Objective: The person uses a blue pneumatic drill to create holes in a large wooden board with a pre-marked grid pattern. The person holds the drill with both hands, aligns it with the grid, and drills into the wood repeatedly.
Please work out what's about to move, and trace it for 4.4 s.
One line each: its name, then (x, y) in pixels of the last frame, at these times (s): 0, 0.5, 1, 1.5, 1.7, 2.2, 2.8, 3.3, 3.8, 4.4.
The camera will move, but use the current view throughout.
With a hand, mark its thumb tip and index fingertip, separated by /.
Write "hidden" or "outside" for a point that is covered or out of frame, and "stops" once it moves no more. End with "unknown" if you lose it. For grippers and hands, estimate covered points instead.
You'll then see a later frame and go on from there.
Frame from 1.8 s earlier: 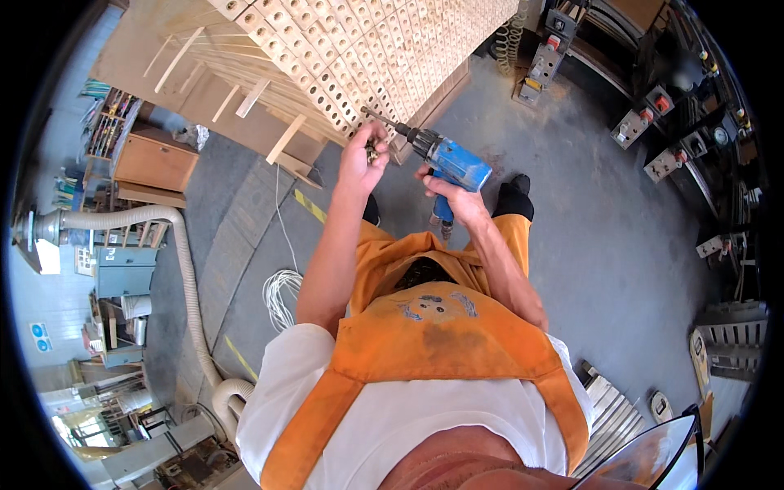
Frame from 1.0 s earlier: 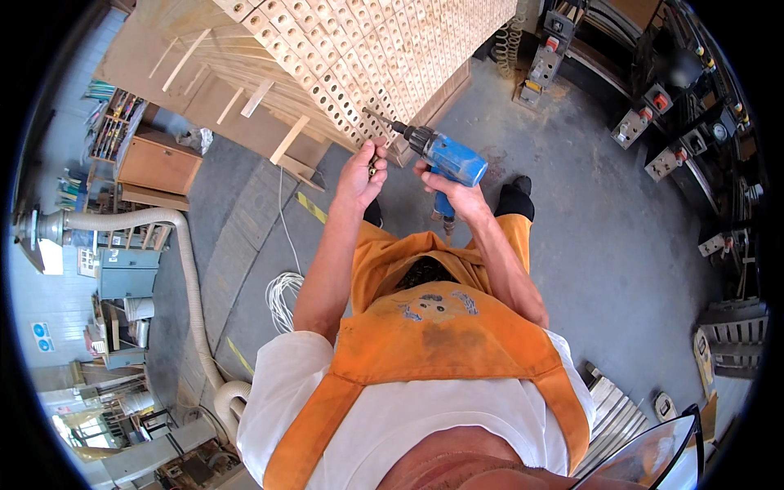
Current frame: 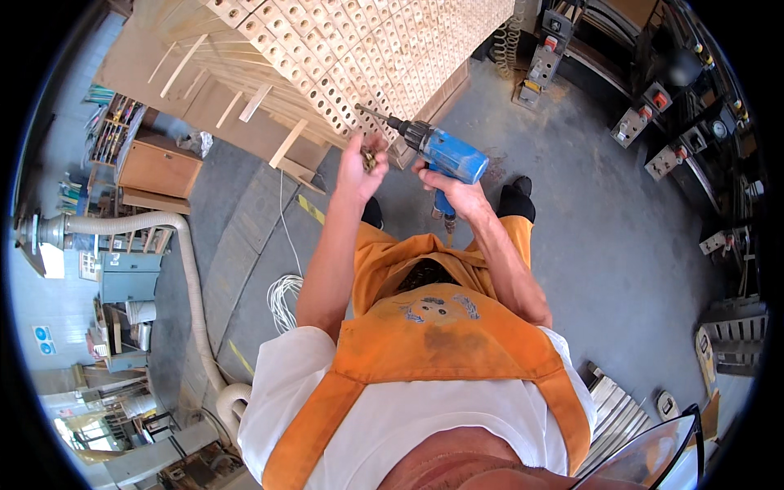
blue pneumatic drill: (447, 157) (448, 154) (458, 166) (481, 172) (481, 171) (480, 175) (459, 148) (455, 145) (480, 165) (465, 143)
handful of brass threaded inserts: (369, 159) (381, 189) (368, 159) (370, 145) (372, 146) (381, 149) (376, 134) (385, 181) (369, 143) (382, 116)
left hand: (367, 131)/(380, 134) (382, 165)/(394, 168) (366, 135)/(379, 138) (372, 119)/(383, 118) (375, 120)/(385, 123) (384, 124)/(392, 128) (371, 111)/(385, 113) (387, 156)/(397, 160) (369, 118)/(379, 121) (378, 92)/(388, 89)
right hand: (424, 173)/(422, 163) (424, 172)/(421, 159) (437, 184)/(434, 170) (460, 190)/(455, 178) (460, 191)/(456, 176) (456, 191)/(453, 178) (433, 165)/(431, 153) (431, 162)/(428, 150) (457, 184)/(452, 169) (442, 161)/(440, 148)

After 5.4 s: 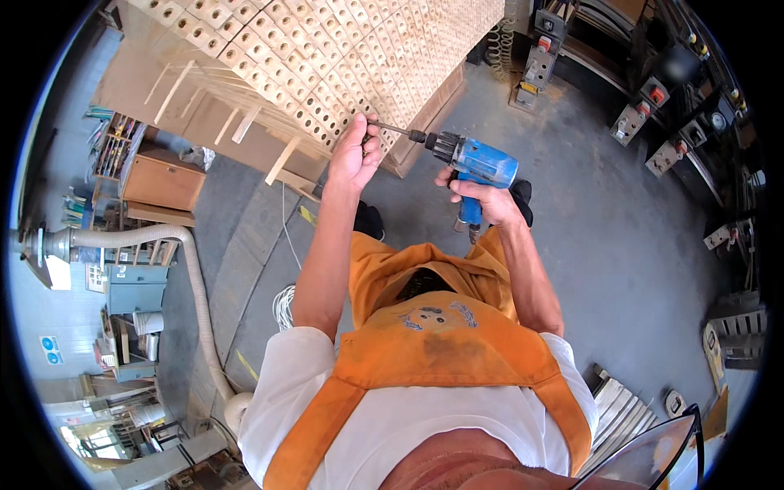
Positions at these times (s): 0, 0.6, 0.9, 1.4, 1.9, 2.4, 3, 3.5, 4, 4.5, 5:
blue pneumatic drill: (477, 162) (455, 140) (451, 139) (451, 138) (477, 169) (470, 172) (451, 158) (448, 149) (447, 147) (477, 173) (446, 157)
handful of brass threaded inserts: (365, 143) (371, 125) (391, 170) (376, 174) (360, 151) (362, 140) (370, 132) (382, 182) (371, 182) (358, 160) (358, 156)
left hand: (359, 117)/(373, 120) (370, 107)/(381, 105) (391, 148)/(403, 149) (376, 149)/(389, 149) (358, 122)/(372, 123) (361, 113)/(377, 120) (358, 108)/(377, 104) (378, 156)/(391, 164) (371, 152)/(383, 149) (358, 132)/(372, 137) (357, 132)/(370, 130)
right hand: (454, 183)/(449, 165) (430, 159)/(426, 148) (428, 158)/(425, 147) (430, 157)/(426, 146) (455, 192)/(450, 173) (446, 193)/(441, 179) (426, 177)/(423, 163) (423, 169)/(419, 158) (424, 170)/(420, 155) (452, 195)/(446, 179) (421, 179)/(416, 167)

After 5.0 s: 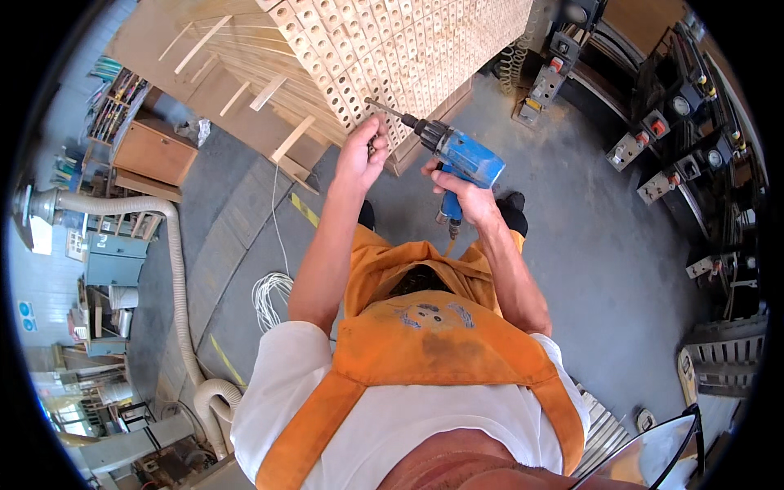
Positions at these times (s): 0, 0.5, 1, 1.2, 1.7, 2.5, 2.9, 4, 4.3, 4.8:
blue pneumatic drill: (463, 157) (458, 155) (463, 158) (478, 173) (469, 167) (459, 145) (489, 168) (469, 140) stops
handful of brass threaded inserts: (372, 145) (382, 192) (370, 159) (360, 144) (372, 125) (391, 188) (364, 140) (397, 155) (393, 168) (382, 147)
left hand: (376, 121)/(387, 121) (384, 173)/(395, 174) (373, 138)/(383, 132) (361, 121)/(374, 122) (370, 101)/(384, 102) (392, 165)/(404, 167) (365, 113)/(379, 114) (398, 131)/(413, 135) (398, 145)/(411, 147) (387, 122)/(395, 118)
right hand: (436, 175)/(432, 162) (434, 174)/(429, 163) (436, 178)/(433, 162) (453, 194)/(448, 176) (440, 182)/(438, 168) (434, 166)/(429, 153) (461, 188)/(457, 170) (443, 158)/(439, 148) stops

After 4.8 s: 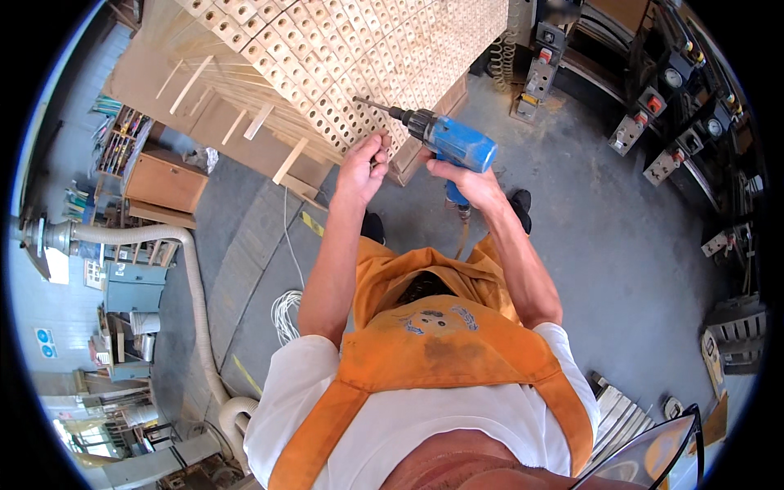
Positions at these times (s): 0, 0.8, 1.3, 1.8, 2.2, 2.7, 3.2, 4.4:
blue pneumatic drill: (456, 143) (465, 140) (455, 133) (468, 146) (491, 159) (461, 127) (458, 125) (460, 116)
handful of brass threaded inserts: (374, 160) (373, 121) (396, 196) (379, 163) (379, 140) (372, 117) (390, 172) (390, 155)
left hand: (375, 136)/(383, 132) (367, 99)/(378, 92) (398, 176)/(406, 175) (372, 137)/(386, 138) (373, 114)/(387, 121) (365, 96)/(378, 93) (390, 148)/(401, 147) (397, 136)/(404, 136)
right hand: (432, 165)/(428, 151) (440, 159)/(437, 146) (431, 153)/(429, 141) (446, 166)/(442, 149) (468, 181)/(462, 165) (433, 147)/(430, 135) (431, 145)/(428, 133) (434, 137)/(431, 126)

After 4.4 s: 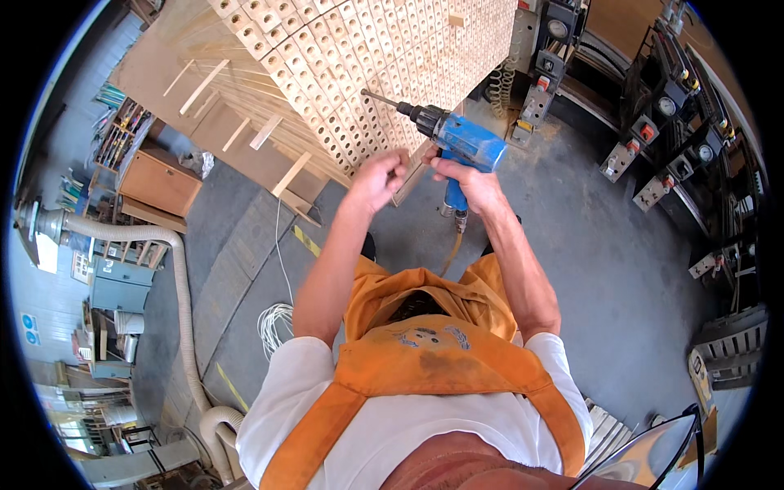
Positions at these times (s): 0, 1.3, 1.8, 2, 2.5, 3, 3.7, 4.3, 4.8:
blue pneumatic drill: (463, 142) (482, 178) (459, 151) (455, 149) (455, 157) (478, 186) (445, 158) (467, 189) (458, 186)
handful of brass threaded inserts: (391, 175) (374, 146) (378, 153) (395, 188) (371, 188) (365, 157) (391, 208) (349, 172) (359, 151)
left hand: (399, 157)/(406, 157) (369, 118)/(382, 126) (376, 135)/(387, 132) (396, 168)/(409, 171) (371, 162)/(381, 162) (364, 129)/(378, 138) (393, 179)/(402, 193) (345, 144)/(361, 144) (355, 125)/(369, 126)
right hand: (437, 161)/(434, 150) (457, 200)/(452, 183) (432, 172)/(428, 160) (432, 171)/(427, 160) (431, 179)/(426, 161) (454, 208)/(449, 190) (420, 181)/(415, 170) (442, 211)/(437, 191) (432, 205)/(428, 189)

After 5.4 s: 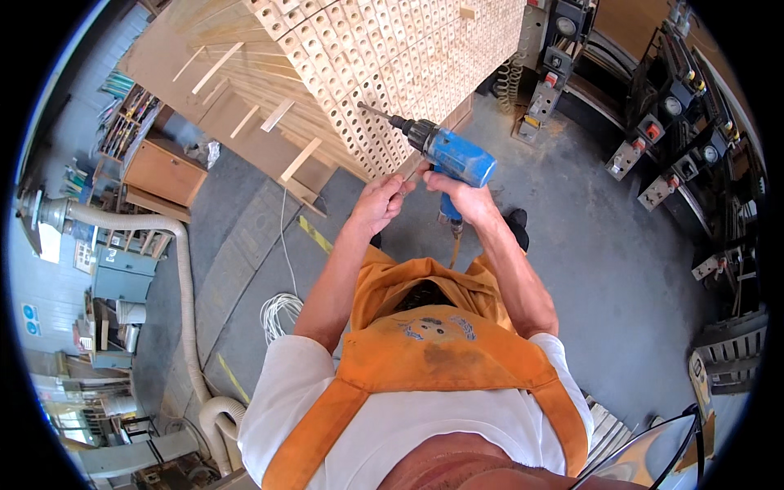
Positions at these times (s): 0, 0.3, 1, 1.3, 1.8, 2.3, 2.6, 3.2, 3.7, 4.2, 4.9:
blue pneumatic drill: (454, 156) (452, 155) (488, 178) (464, 153) (460, 147) (467, 152) (482, 177) (463, 176) (446, 156) (436, 153) (478, 177)
left hand: (398, 176)/(408, 180) (380, 165)/(392, 165) (379, 118)/(393, 125) (375, 106)/(383, 102) (410, 214)/(418, 212) (383, 184)/(396, 187) (348, 129)/(363, 129) (340, 112)/(357, 108) (359, 141)/(369, 141) (377, 207)/(391, 211) (339, 123)/(356, 128)
right hand: (430, 176)/(427, 166) (428, 174)/(425, 163) (463, 196)/(458, 181) (437, 169)/(435, 156) (436, 165)/(434, 157) (442, 170)/(440, 155) (455, 200)/(449, 178) (433, 198)/(429, 177) (417, 183)/(413, 162) (409, 177)/(408, 160) (450, 203)/(442, 180)

